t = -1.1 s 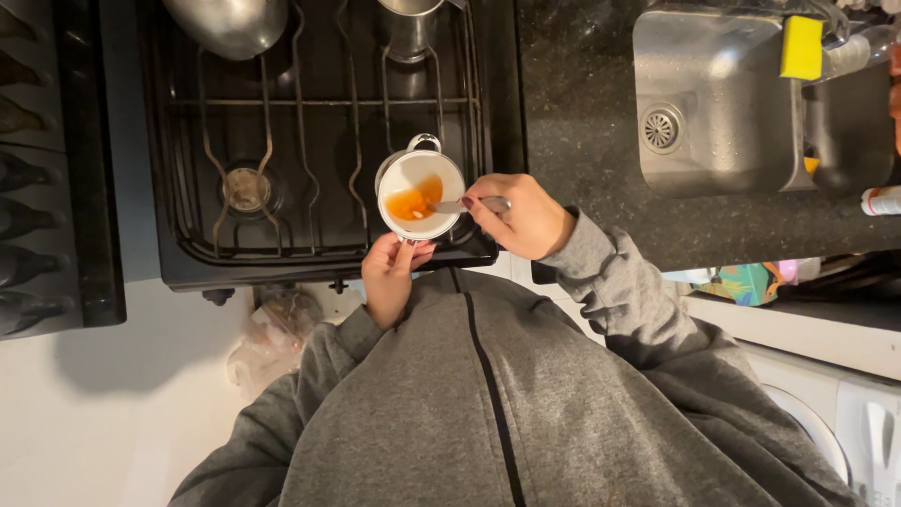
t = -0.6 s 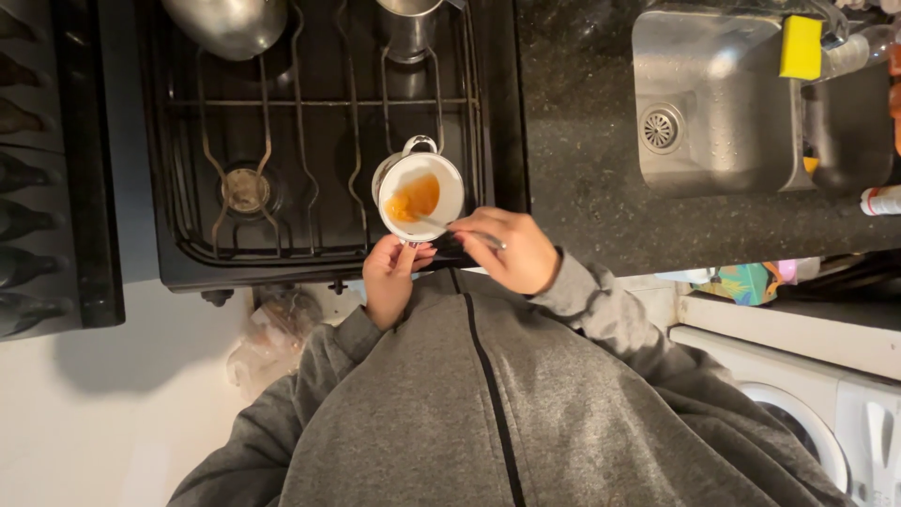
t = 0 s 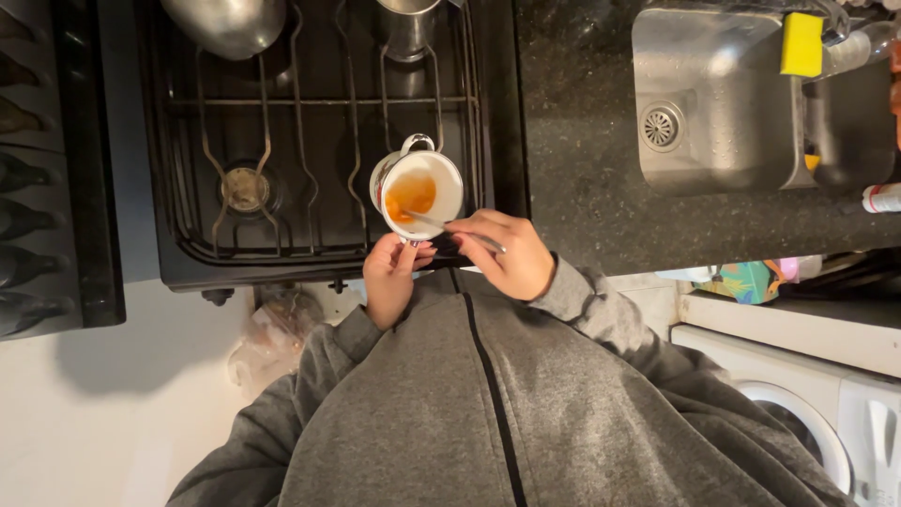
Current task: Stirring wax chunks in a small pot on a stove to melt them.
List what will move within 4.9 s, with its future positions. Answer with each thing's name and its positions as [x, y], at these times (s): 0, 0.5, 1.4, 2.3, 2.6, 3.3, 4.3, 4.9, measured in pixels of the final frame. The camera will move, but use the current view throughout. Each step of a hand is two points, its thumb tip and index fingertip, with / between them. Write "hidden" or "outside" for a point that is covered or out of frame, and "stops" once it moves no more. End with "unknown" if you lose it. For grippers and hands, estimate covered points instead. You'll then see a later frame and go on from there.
metal stirring utensil: [450, 228] [467, 204] [468, 208] [464, 218] [455, 231] [456, 230] [472, 207] [457, 236]
right hand: [461, 239]/[451, 227] [473, 225]/[467, 207] [478, 220]/[469, 204] [472, 229]/[466, 216] [468, 239]/[457, 229] [468, 237]/[459, 227] [478, 224]/[473, 209] [467, 244]/[460, 230]

